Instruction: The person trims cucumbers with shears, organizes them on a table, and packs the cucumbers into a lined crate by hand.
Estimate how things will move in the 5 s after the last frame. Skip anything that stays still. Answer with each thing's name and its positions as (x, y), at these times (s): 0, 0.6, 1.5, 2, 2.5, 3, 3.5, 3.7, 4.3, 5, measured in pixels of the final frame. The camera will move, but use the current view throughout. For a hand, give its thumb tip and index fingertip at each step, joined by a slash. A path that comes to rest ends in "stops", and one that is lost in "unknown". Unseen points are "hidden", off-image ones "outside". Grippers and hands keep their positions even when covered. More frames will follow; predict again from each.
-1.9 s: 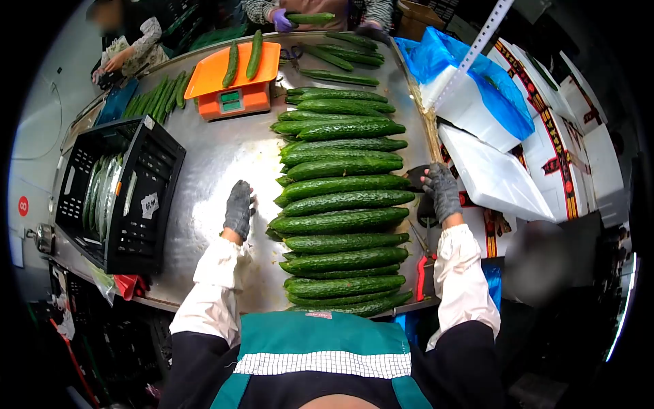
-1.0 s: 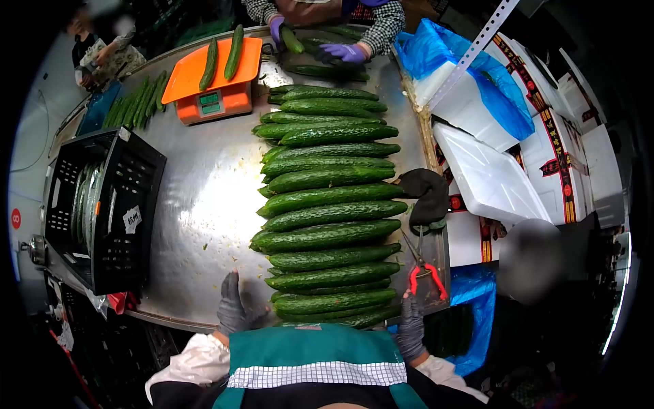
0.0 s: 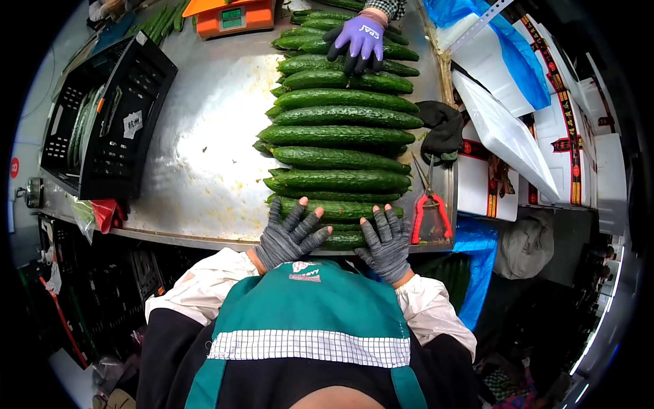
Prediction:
row of green cucumbers: (340, 125) (341, 121) (341, 93) (342, 64) (342, 54) (342, 52) (343, 41) (346, 35) (346, 32) (347, 39)
left hand: (319, 259)/(331, 229) (316, 231)/(338, 217) (319, 187)/(342, 172) (315, 148)/(344, 128) (320, 129)/(347, 104) (322, 127)/(347, 102) (322, 114)/(345, 84) (322, 104)/(347, 73) (322, 103)/(346, 73) (325, 117)/(347, 81)
right hand: (358, 253)/(362, 218) (358, 239)/(345, 215) (359, 196)/(344, 171) (357, 166)/(345, 125) (363, 136)/(346, 104) (363, 142)/(346, 103) (363, 125)/(348, 84) unknown

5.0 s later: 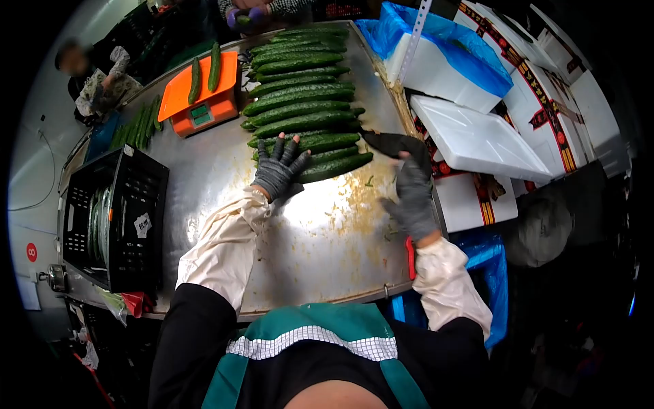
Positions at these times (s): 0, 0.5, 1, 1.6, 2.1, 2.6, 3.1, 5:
pair of green cucumbers: hidden hidden hidden (440, 298) (435, 292) (465, 334) (402, 224) (325, 193)
left hand: (301, 190)/(309, 152) (331, 210)/(337, 182) (362, 242)/(378, 220) (354, 255)/(361, 228) (337, 259)/(344, 230) (338, 257)/(341, 229) (329, 263)/(296, 214) (287, 217)/(291, 195)
right hand: (383, 199)/(396, 160) (490, 324)/(485, 323) (440, 278)/(455, 273) (449, 285)/(459, 276) (442, 269)/(443, 265) (503, 312)/(508, 304) (474, 204)/(467, 196) (403, 199)/(400, 199)

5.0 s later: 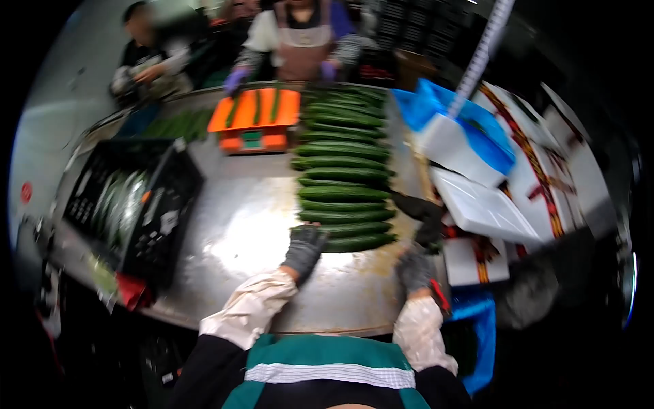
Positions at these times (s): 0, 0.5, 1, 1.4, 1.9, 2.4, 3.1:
left hand: (316, 251)/(325, 232) (320, 278)/(323, 253) unknown
right hand: (416, 251)/(415, 251) (465, 308)/(458, 301) (469, 328)/(464, 318) (448, 310)/(441, 306) (473, 339)/(469, 336) (473, 396)/(471, 393) outside/(518, 401)

